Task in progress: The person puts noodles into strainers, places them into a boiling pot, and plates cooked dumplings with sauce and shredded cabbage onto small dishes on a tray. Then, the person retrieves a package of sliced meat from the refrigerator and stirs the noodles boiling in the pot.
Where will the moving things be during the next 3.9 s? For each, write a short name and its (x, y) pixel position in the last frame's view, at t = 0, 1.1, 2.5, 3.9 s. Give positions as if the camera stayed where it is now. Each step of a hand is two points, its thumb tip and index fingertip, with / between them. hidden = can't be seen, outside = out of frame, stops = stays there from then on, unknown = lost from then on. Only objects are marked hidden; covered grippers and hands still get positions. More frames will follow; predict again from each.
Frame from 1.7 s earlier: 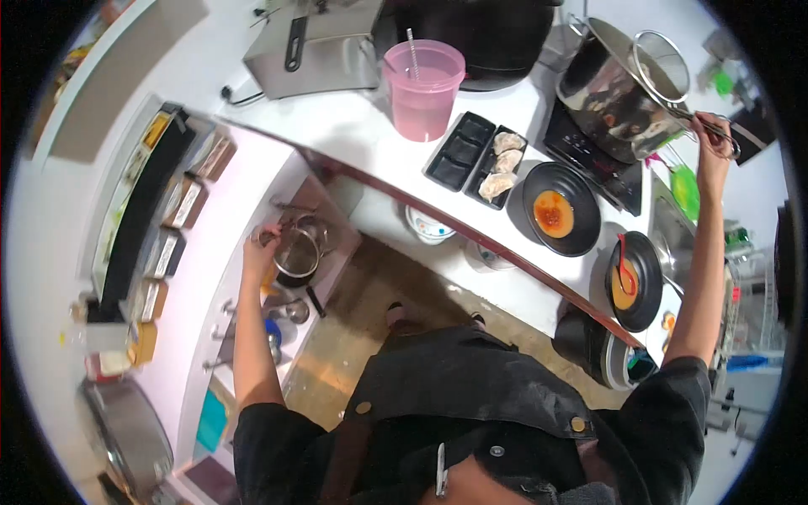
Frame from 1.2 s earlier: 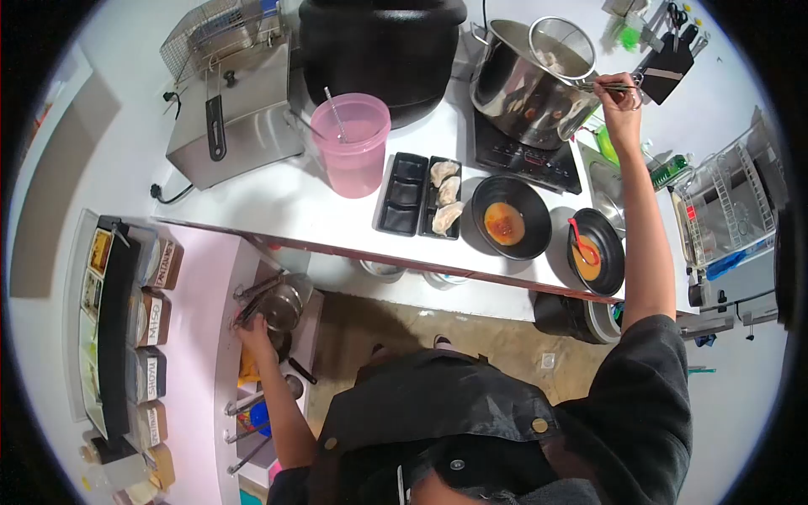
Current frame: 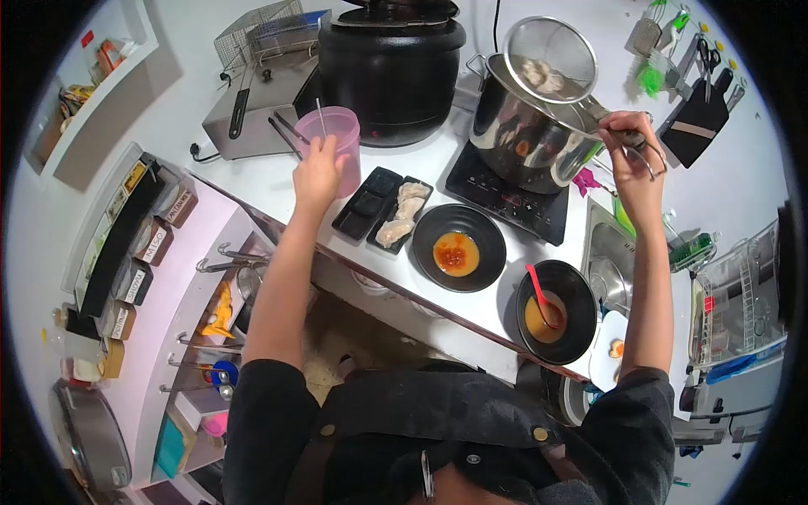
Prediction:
wire mesh noodle strainer: (549, 63) (328, 194) (343, 176) (352, 168)
black rectangular dumpling dish: (367, 203) (367, 203) (362, 219) (349, 217)
batch of boiled dumplings: (543, 77) (356, 192) (362, 183) (350, 212)
left hand: (343, 160)/(334, 143) (249, 209)/(246, 192) (345, 243)/(321, 211) (325, 249)/(304, 211)
right hand: (603, 135)/(610, 128) (348, 301)/(339, 295) (361, 286)/(353, 283) (365, 277)/(357, 273)

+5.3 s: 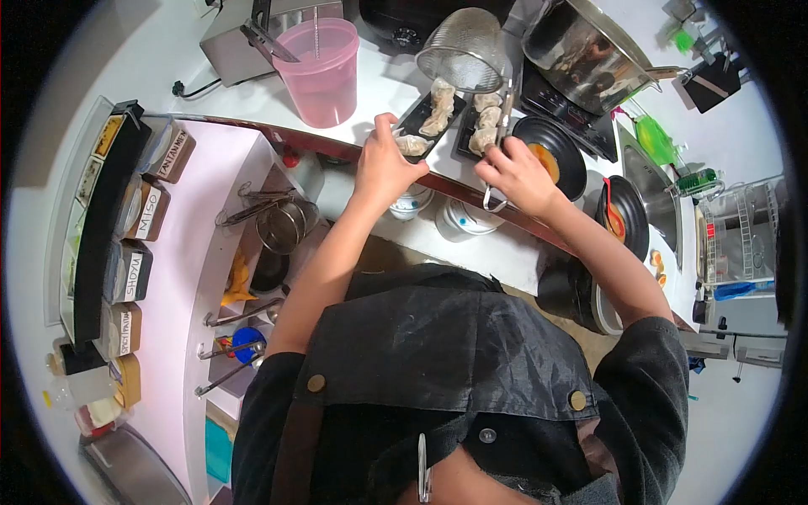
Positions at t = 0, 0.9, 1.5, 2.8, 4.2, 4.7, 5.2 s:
wire mesh noodle strainer: (465, 53) (252, 256) (247, 256) (288, 219) stops
black rectangular dumpling dish: (484, 124) (484, 124) (484, 124) (481, 129) (477, 139) (469, 137) (468, 137)
left hand: (424, 163)/(391, 121) (223, 316)/(224, 313) (261, 313)/(255, 303) (291, 254)/(283, 248) (439, 154)/(418, 111) (412, 128)/(401, 114) (425, 122)/(424, 111)
right hand: (496, 178)/(486, 170) (287, 278)/(262, 263) (260, 269)/(240, 258) (461, 146)/(509, 140) (473, 168)/(511, 158) (463, 174)/(498, 158) (464, 174)/(497, 157)

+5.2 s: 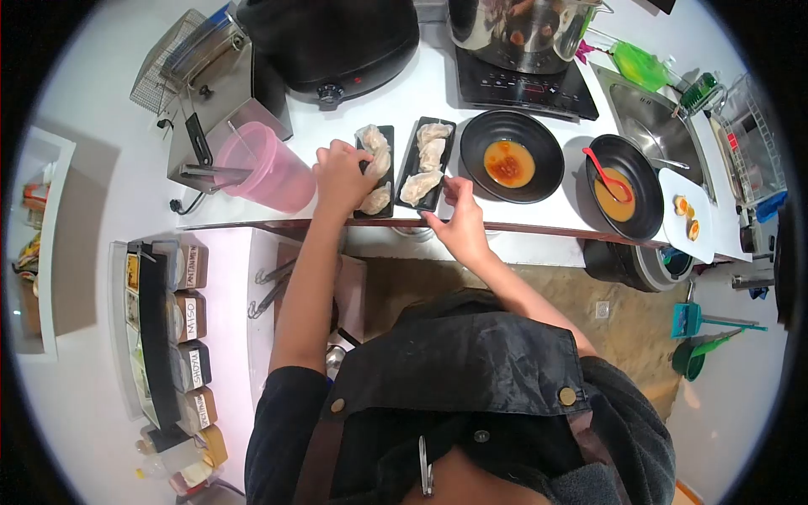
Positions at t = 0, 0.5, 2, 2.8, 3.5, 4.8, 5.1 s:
metal chopstick: (242, 140) (242, 140) (224, 154) (473, 123) (462, 127) (461, 143) (471, 140)
metal chopstick: hidden hidden (172, 298) (353, 166) (347, 174) (352, 182) (346, 183)
left hand: (372, 176)/(367, 165) (436, 148)/(422, 138) (130, 344)/(138, 336) (322, 160)/(331, 159) (298, 179)/(313, 177) (313, 178)/(324, 178) (304, 178)/(317, 178)
right hand: (425, 213)/(451, 181) (428, 211)/(451, 178) (174, 137)/(168, 137) (504, 98)/(490, 83) (497, 100)/(489, 92) (499, 128)/(477, 109) (507, 126)/(488, 107)

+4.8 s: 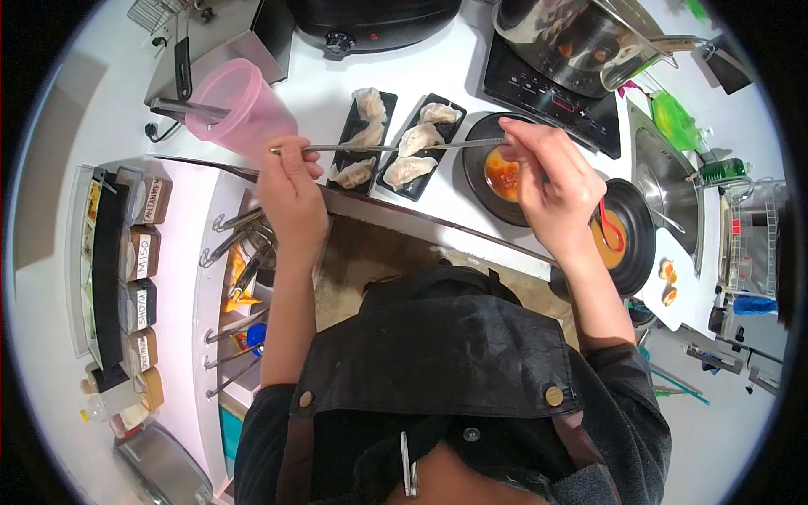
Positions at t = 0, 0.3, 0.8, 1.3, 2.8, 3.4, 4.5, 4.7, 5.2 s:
black rectangular dumpling dish: (362, 140) (362, 140) (362, 140) (364, 141) outside outside outside outside outside
black rectangular dumpling dish: (422, 146) (422, 146) (422, 146) (430, 140) (304, 461) outside outside stops
metal chopstick: (470, 144) (481, 144) (176, 77) hidden hidden hidden hidden hidden hidden
metal chopstick: (335, 149) (327, 148) (168, 126) (186, 116) hidden hidden hidden hidden hidden
batch of boiled dumplings: (365, 138) (365, 138) (365, 138) (367, 139) outside outside outside outside outside
left hand: (286, 145)/(300, 146) (275, 145)/(291, 146) (101, 159)/(109, 146) (346, 208)/(296, 166) outside outside outside outside outside
right hand: (522, 149)/(507, 122) (534, 151)/(521, 125) (212, 39)/(175, 26) (369, 161)/(414, 123) (342, 504)/(315, 495) outside outside outside outside

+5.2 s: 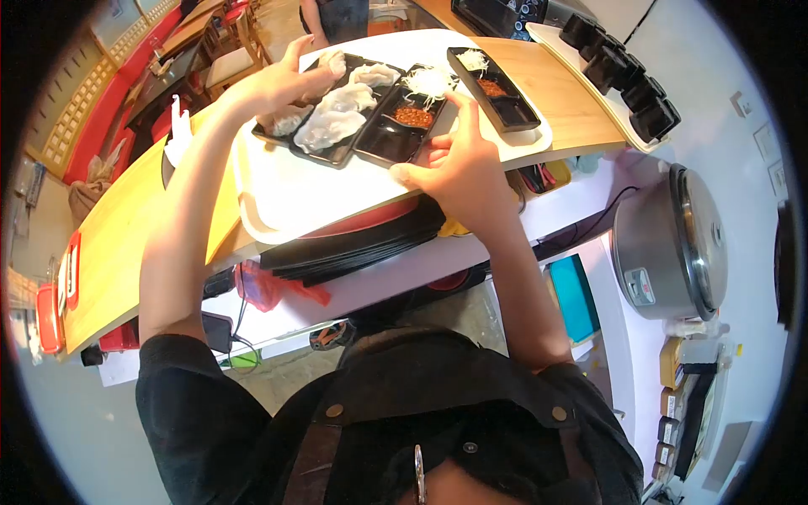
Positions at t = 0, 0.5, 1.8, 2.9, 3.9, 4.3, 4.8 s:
black rectangular dumpling dish: (300, 96) (365, 58) (372, 53) (372, 53) (412, 41) (435, 40) (424, 41)
black rectangular dumpling dish: (346, 110) (352, 98) (383, 78) (383, 78) (425, 64) (448, 62) (442, 63)
black dish with sauce and cabbage: (409, 117) (408, 116) (468, 96) stops
black dish with sauce and cabbage: (492, 88) (492, 88) (554, 107) (462, 150) (468, 138) (474, 137) (441, 142)
batch of boiled dumplings: (303, 95) (366, 55) (373, 52) (373, 52) (408, 39) (431, 39) (425, 39)
left hand: (337, 75)/(306, 44) (388, 29)/(378, 14) (365, 160)/(334, 47) (311, 49)/(275, 53) (377, 16)/(339, 24) (405, 14)/(368, 18) (421, 91)/(393, 21)
right hand: (397, 169)/(447, 97) (367, 154)/(432, 87) (559, 140)/(601, 100) (515, 169)/(508, 108) (519, 157)/(513, 100) (523, 158)/(520, 101) (492, 162)/(494, 108)

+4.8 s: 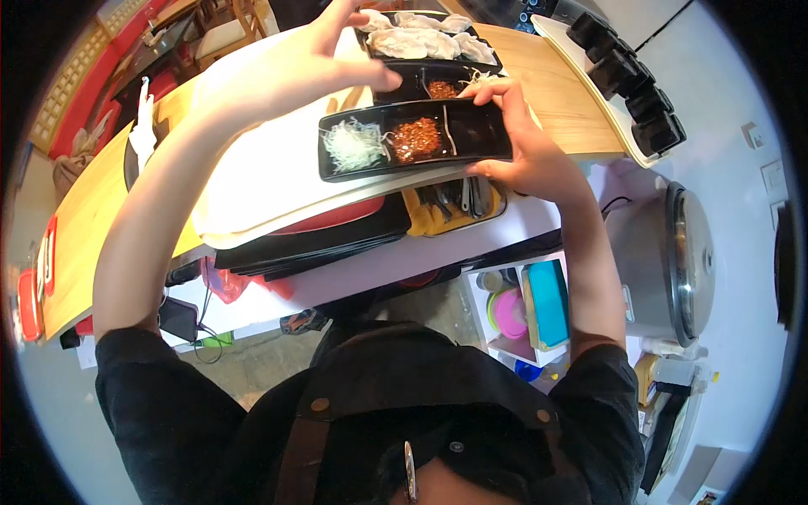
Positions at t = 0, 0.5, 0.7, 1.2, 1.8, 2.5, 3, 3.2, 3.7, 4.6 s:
black rectangular dumpling dish: (429, 48) (429, 48) (429, 48) (429, 48) (429, 48) (429, 48) (419, 46) (417, 46) (452, 56) hidden
black dish with sauce and cabbage: (439, 86) (439, 86) (439, 86) (444, 90) (446, 90) (365, 112) (288, 106) (279, 91) (314, 79) hidden
black dish with sauce and cabbage: (414, 138) (311, 146) (299, 140) (281, 90) (284, 52) (287, 45) (287, 45) (287, 45) (287, 45) hidden
left hand: (387, 81)/outside (269, 190)/(298, 85) (255, 168)/(287, 72) (238, 110)/(280, 34) (264, 67)/(277, 6) (326, 142)/(354, 54) (267, 127)/(284, 49) (259, 110)/(275, 40) (284, 93)/outside outside/(431, 499)
right hand: (469, 166)/(478, 104) (360, 173)/(350, 101) (351, 165)/(342, 73) (490, 133)/(511, 52) (502, 128)/(515, 50) (417, 139)/(429, 42) (446, 71)/(479, 43) (447, 66)/(479, 39) (551, 342)/(560, 340) outside

